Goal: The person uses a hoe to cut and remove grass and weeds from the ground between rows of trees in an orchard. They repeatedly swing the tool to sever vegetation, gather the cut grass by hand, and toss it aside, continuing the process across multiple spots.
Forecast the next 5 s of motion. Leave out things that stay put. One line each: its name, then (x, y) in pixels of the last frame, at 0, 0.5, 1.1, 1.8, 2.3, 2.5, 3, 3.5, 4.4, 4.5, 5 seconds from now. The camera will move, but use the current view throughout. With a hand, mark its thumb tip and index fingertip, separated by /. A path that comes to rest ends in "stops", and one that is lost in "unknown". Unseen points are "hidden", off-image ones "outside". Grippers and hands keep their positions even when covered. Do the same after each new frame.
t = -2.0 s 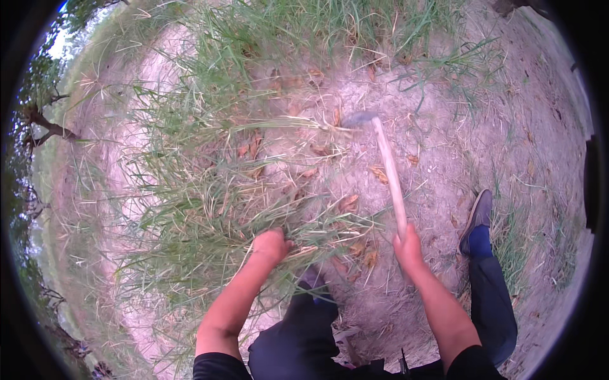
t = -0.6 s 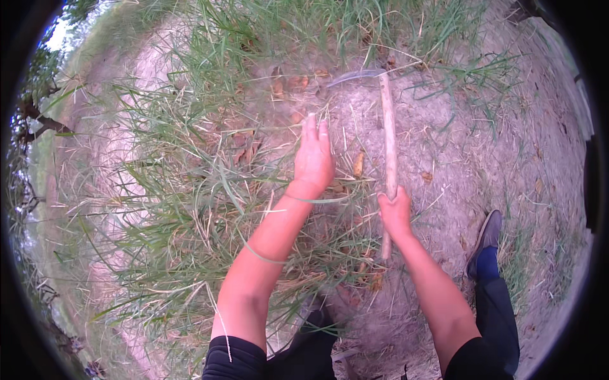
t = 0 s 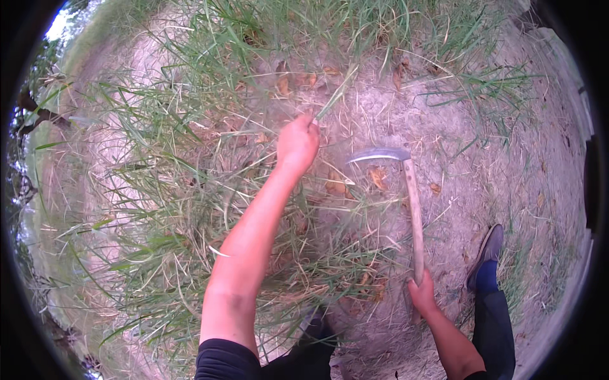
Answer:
wooden-handled sickle: (416, 214) (372, 202) (398, 227) (416, 180) (436, 217) (395, 221) (412, 203) (397, 231) (418, 308) (435, 327) (429, 318)
bundle of cut grass: (271, 261) (271, 261) (271, 261) (277, 271) (260, 280) (249, 272) (256, 284) (266, 295) (257, 305) (264, 313) (217, 300)
left hand: (315, 130)/(311, 135) (316, 155)/(320, 134) (316, 173)/(318, 170) (335, 244)/(331, 228) (323, 271)/(309, 242) (300, 236)/(294, 216) (301, 270)/(293, 255) (323, 285)/(314, 259) (318, 283)/(318, 279) (317, 295)/(315, 291) (251, 299)/(249, 294)
right hand: (410, 273)/(416, 265) (380, 259)/(387, 253) (404, 286)/(411, 278) (408, 263)/(414, 257) (413, 283)/(417, 282) (394, 286)/(401, 282) (402, 282)/(409, 277) (403, 298)/(409, 292) (431, 350)/(441, 337) (440, 374)/(450, 362) (425, 376)/(435, 364)

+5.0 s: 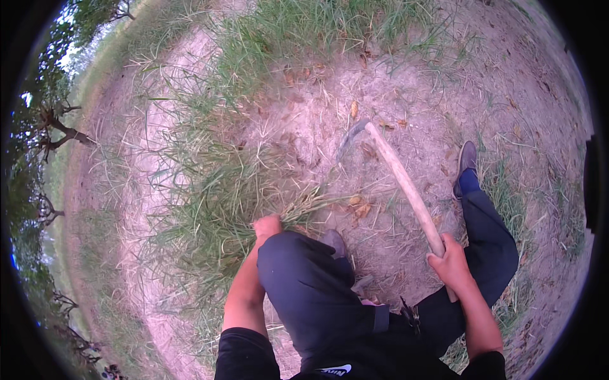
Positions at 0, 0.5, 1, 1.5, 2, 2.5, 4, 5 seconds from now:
wooden-handled sickle: (407, 185) (403, 177) (406, 146) (376, 171) (344, 181) (342, 177) (376, 206) (352, 195)
bundle of cut grass: (249, 220) (257, 218) (250, 216) (250, 216) (250, 216) (250, 216) (265, 221) (258, 255)
left hand: (277, 223)/(275, 222) (310, 213)/(303, 195) (342, 169)/(341, 176) (294, 159)/(282, 142) (275, 171)/(271, 169) (278, 174)/(261, 162) (297, 210)/(297, 207) (286, 254)/(282, 242)
right hand: (430, 254)/(437, 242) (411, 238)/(416, 239) (404, 214)/(408, 212) (394, 227)/(399, 223) (357, 224)/(360, 220) (360, 220)/(363, 216) (412, 232)/(413, 227) (395, 235)/(397, 229)

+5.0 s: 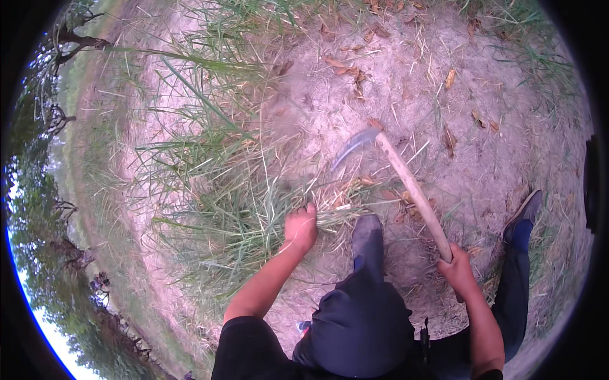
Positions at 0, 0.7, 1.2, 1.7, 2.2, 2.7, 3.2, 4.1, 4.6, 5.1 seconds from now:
wooden-handled sickle: (413, 188) (389, 198) (407, 182) (437, 130) (421, 141) (360, 195) (358, 194) (360, 188) (363, 229) (345, 217)
bundle of cut grass: (276, 224) (266, 206) (285, 226) (308, 225) (265, 235) (249, 223) (264, 237) (264, 241) (266, 242) (259, 238)
left hand: (308, 223)/(308, 207) (305, 202)/(301, 186) (322, 216)/(321, 205) (344, 209)/(331, 194) (296, 230)/(295, 221) (280, 212)/(279, 201) (293, 228)/(285, 216) (293, 230)/(283, 214) (291, 232)/(285, 219) (284, 227)/(276, 215)
right hand: (439, 261)/(443, 254) (426, 257)/(426, 249) (434, 245)/(439, 237) (424, 223)/(430, 219) (424, 225)/(430, 218) (399, 258)/(400, 247) (395, 259)/(400, 251) (388, 257)/(392, 248) (403, 266)/(404, 257) (386, 258)/(389, 249)

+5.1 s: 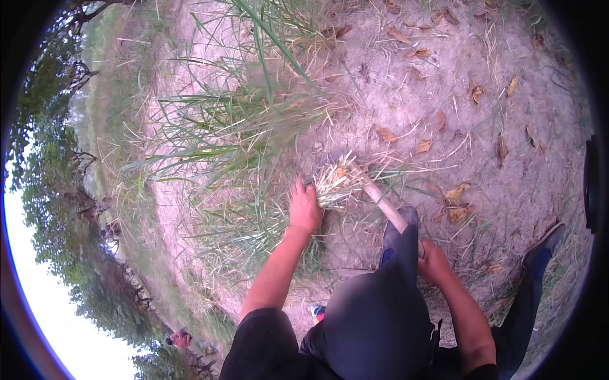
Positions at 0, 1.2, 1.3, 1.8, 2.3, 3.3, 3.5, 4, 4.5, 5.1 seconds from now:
wooden-handled sickle: (383, 202) (440, 151) (423, 172) (482, 157) (500, 159) (433, 245) (445, 239) (481, 247) (428, 289) (510, 244)
bundle of cut grass: (289, 211) (324, 224) (324, 224) (333, 240) (357, 227) (292, 180) (273, 164) outside (557, 315) (510, 329)
left hand: (316, 201)/(310, 187) (337, 221)/(322, 205) (337, 221)/(320, 204) (349, 246)/(337, 224) (377, 232)/(362, 212) (295, 210)/(297, 185) (270, 189)/(267, 162) unknown
right hand: (416, 255)/(419, 246) (445, 243)/(450, 232) (444, 252)/(448, 242) (474, 249)/(478, 240) (476, 255)/(481, 250) (434, 296)/(435, 291) (434, 299)/(436, 291) (445, 281)/(449, 273) (450, 272)/(449, 264) (463, 270)/(465, 265)

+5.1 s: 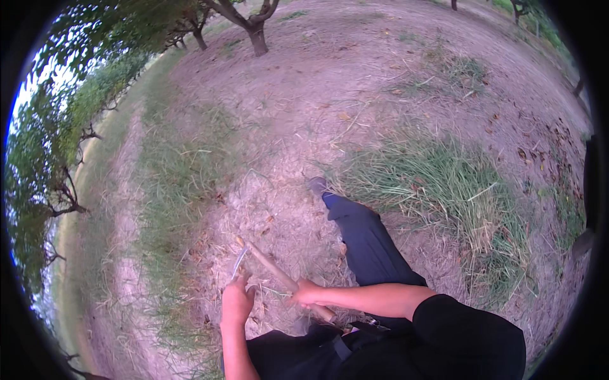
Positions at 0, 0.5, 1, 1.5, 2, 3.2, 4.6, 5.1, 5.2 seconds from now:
wooden-handled sickle: (276, 272) (285, 291) (267, 307) (270, 305) (280, 308) (267, 310) hidden hidden hidden
left hand: (255, 289)/(250, 275) (231, 296)/(226, 290) (242, 307)/(238, 300) (242, 304)/(238, 296) (237, 292)/(233, 285) (259, 324)/(259, 321) unknown
right hand: (291, 300)/(296, 297) (311, 310)/(313, 304) (293, 331)/(295, 322) (299, 328)/(298, 321) (307, 324)/(307, 315) (281, 311)/(284, 306) outside outside outside

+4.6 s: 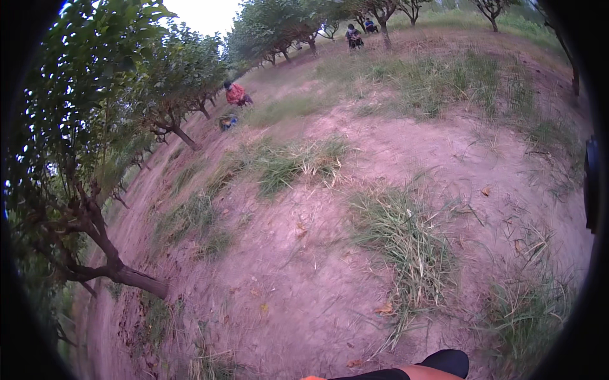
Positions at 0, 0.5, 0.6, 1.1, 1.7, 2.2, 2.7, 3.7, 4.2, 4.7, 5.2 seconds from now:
right hand: (481, 312)/(484, 313) (474, 309)/(477, 311) (474, 311)/(477, 313) (468, 363)/(468, 366) unknown

